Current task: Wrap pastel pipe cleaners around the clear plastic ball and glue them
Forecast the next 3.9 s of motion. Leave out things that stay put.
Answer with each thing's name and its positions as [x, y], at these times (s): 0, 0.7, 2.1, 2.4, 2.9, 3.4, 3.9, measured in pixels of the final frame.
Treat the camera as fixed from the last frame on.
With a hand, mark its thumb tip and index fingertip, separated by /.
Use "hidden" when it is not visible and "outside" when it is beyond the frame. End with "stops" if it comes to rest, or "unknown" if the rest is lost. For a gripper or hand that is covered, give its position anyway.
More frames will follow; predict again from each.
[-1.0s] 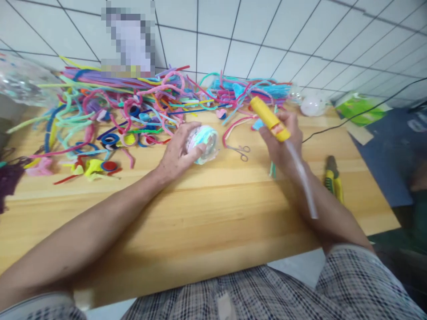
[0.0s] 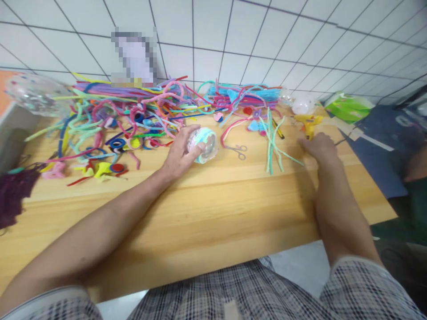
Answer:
left hand: [203, 146]/[200, 128] [206, 147]/[206, 130] [215, 162]/[210, 131] [215, 162]/[212, 132] [214, 155]/[203, 125] [202, 138]/[202, 124] [205, 140]/[203, 125]
right hand: [292, 133]/[301, 140] [208, 146]/[214, 131] [212, 143]/[213, 133] [214, 141]/[212, 132] [228, 127]/[226, 133] [208, 148]/[217, 132] [206, 154]/[214, 131]

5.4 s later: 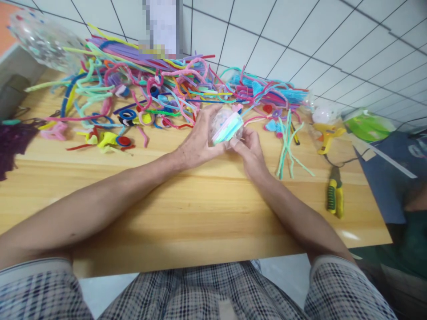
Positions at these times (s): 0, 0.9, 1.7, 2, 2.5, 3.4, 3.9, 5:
left hand: [231, 149]/[224, 107] [224, 145]/[229, 117] [223, 144]/[229, 116] [224, 143]/[229, 116] [228, 148]/[233, 119] [227, 149]/[229, 117] [225, 140]/[224, 115] [224, 141]/[221, 117]
right hand: [230, 138]/[237, 131] [228, 146]/[229, 137] [228, 146]/[228, 138] [228, 145]/[229, 136] [232, 142]/[235, 133] [232, 139]/[236, 130] [229, 139]/[237, 125] [223, 146]/[233, 124]

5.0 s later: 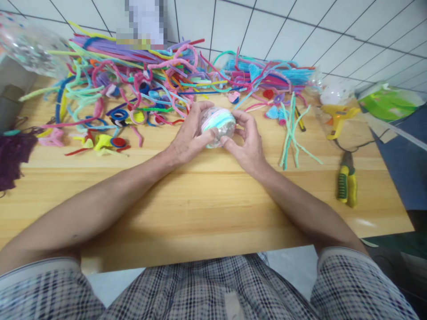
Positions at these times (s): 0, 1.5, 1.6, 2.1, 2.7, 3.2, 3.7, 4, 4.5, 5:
yellow hot glue gun: [340, 116] [340, 116] [340, 116] [340, 116] [340, 116] [340, 116] [356, 100] [367, 90] [259, 156] [256, 156]
left hand: [218, 133]/[215, 108] [225, 139]/[219, 112] [225, 144]/[221, 113] [224, 143]/[220, 112] [222, 137]/[218, 111] [219, 137]/[215, 113] [219, 138]/[216, 113] [219, 137]/[216, 111] [218, 133]/[216, 108] [221, 137]/[219, 110]
right hand: [219, 139]/[229, 114] [221, 135]/[231, 115] [221, 134]/[231, 116] [218, 134]/[228, 116] [235, 121]/[240, 113] [303, 126]/[307, 124] unknown

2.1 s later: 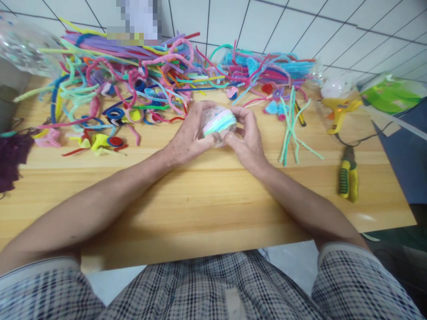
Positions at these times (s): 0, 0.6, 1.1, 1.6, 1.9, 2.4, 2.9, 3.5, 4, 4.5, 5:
yellow hot glue gun: [340, 109] [340, 109] [340, 109] [357, 92] [369, 81] [258, 152] [254, 152] stops
left hand: [222, 140]/[217, 109] [219, 134]/[215, 108] [216, 134]/[212, 109] [217, 134]/[213, 109] [217, 134]/[213, 108] [215, 130]/[213, 105] [219, 134]/[216, 106] stops
right hand: [216, 131]/[226, 112] [232, 117]/[238, 108] [302, 121]/[307, 119] unknown

